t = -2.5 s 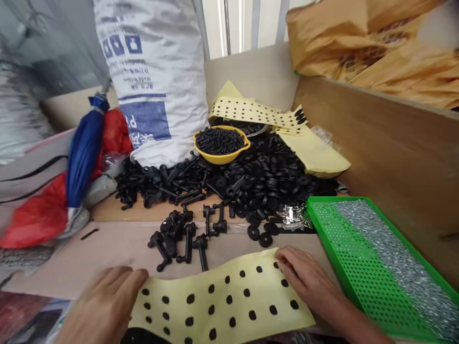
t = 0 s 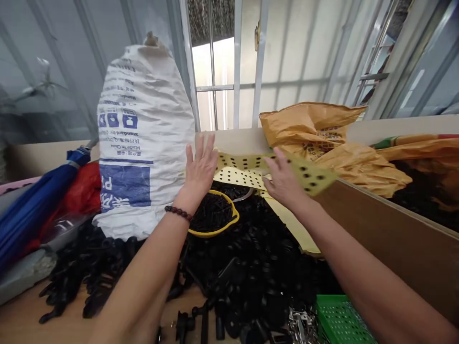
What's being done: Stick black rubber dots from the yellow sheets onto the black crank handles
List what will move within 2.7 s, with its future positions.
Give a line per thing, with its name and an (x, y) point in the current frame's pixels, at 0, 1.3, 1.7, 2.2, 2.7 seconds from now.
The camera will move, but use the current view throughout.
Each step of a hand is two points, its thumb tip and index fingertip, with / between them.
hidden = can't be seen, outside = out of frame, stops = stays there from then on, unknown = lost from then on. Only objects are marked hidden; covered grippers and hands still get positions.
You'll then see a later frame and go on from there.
yellow sheet with small black spots: (255, 164) (246, 179) stops
left hand: (207, 168)/(218, 158) (244, 269)/(250, 256) (263, 290)/(267, 279) (281, 300)/(283, 289) (302, 274)/(305, 269)
right hand: (267, 179)/(265, 167) (298, 240)/(303, 239) stops

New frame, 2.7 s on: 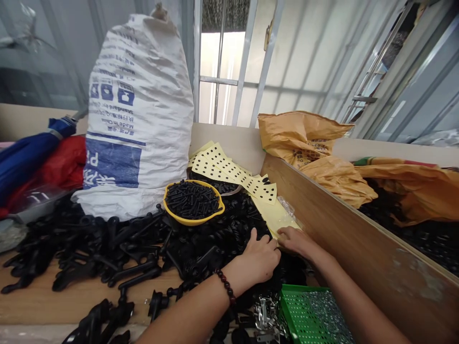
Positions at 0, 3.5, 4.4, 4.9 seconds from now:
yellow sheet of large black dots: (280, 218) (298, 295) (281, 312) (281, 309)
left hand: (273, 263)/(275, 260) outside outside outside
right hand: (276, 236)/(278, 234) (337, 316)/(329, 274) outside outside

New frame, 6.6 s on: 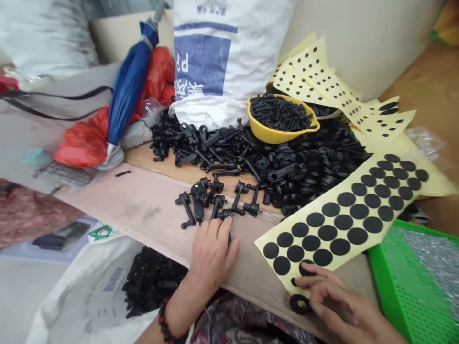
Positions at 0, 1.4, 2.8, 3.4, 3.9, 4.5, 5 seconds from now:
black crank handle: (225, 220) (299, 265) (297, 269) (299, 267) (299, 269) (279, 287) hidden
black rubber dot: (300, 304) (348, 271) (341, 272) (337, 271) (343, 276) (298, 317) hidden
left hand: (236, 238)/(234, 222) (294, 278)/(306, 260) (297, 282)/(306, 266) (307, 275)/(311, 268) (312, 271)/(311, 268) (285, 292)/(285, 276) (235, 284)/(245, 272)
right hand: (310, 299)/(315, 313) (329, 268)/(332, 283) (326, 270)/(328, 282) (323, 270)/(326, 282) (331, 277)/(318, 281) (303, 300)/(289, 278) (297, 270)/(289, 266)

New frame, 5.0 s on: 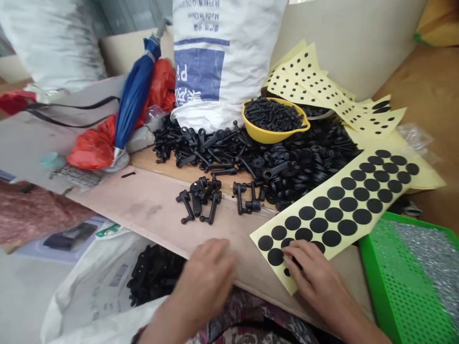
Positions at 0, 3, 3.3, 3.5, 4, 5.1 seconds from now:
black crank handle: (253, 199) (274, 225) (271, 234) (288, 244) (295, 248) (290, 252)
black rubber dot: (275, 256) (297, 258) (310, 255) (319, 253) (311, 248) (302, 255)
left hand: (229, 270)/(238, 260) (282, 211)/(270, 203) (284, 223)/(277, 213) (297, 246)/(297, 234) (298, 255)/(305, 237) (297, 256)/(299, 249)
right hand: (288, 259)/(281, 255) (314, 265)/(310, 277) unknown

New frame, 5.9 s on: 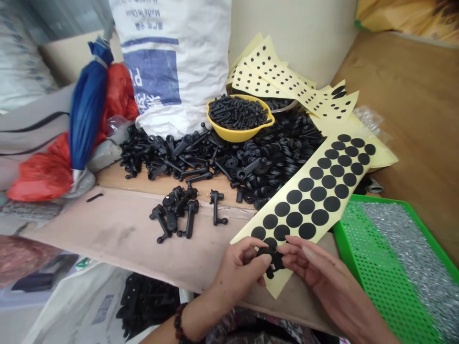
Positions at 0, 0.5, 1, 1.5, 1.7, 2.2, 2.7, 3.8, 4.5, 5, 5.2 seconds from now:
black crank handle: (270, 258) (206, 290) hidden hidden hidden hidden hidden hidden hidden hidden hidden
black crank handle: (216, 207) (216, 207) (216, 207) (216, 207) (216, 207) (216, 207) (220, 210) (259, 245) (264, 252) stops
black rubber dot: (275, 260) (209, 288) hidden hidden hidden hidden hidden hidden hidden hidden hidden
black rubber dot: hidden (247, 249) (247, 249) (247, 249) (247, 249) (252, 258) (249, 264) (283, 252) (278, 258) stops
left hand: (276, 256)/(270, 251) (209, 282)/(215, 282) (239, 276)/(245, 264) (245, 266)/(246, 256) (245, 268)/(247, 256) (217, 236)/(223, 228) (219, 217)/(222, 199) (260, 253)/(260, 239) (258, 266)/(273, 248) (256, 267)/(273, 249) (256, 269)/(276, 257)
right hand: (299, 249)/(282, 242) (268, 266)/(255, 264) (255, 251)/(247, 246) (253, 247)/(250, 247) (252, 247)/(253, 254) (252, 259)/(251, 268) (257, 271)/(255, 278) (293, 251)/(297, 262) (284, 255)/(291, 268) stops

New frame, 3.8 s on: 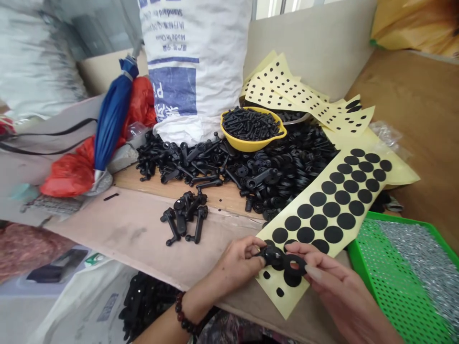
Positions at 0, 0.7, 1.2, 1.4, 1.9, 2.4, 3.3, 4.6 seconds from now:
black crank handle: (268, 255) (274, 263) (273, 265) (273, 266) (272, 267) (273, 267) (274, 267) (161, 316)
black rubber dot: (294, 265) (288, 271) (287, 273) (288, 274) (287, 273) (287, 273) (285, 272) (167, 302)
left hand: (270, 264)/(269, 249) (267, 277)/(283, 260) (265, 277)/(283, 261) (265, 280)/(286, 270) (266, 282)/(289, 271) (267, 282)/(289, 273) (279, 271)/(280, 262) (164, 313)/(177, 292)
right hand: (305, 264)/(309, 277) (296, 268)/(302, 283) (296, 269)/(303, 285) (296, 269)/(303, 285) (293, 268)/(301, 283) (292, 268)/(300, 282) (287, 268)/(294, 281) unknown

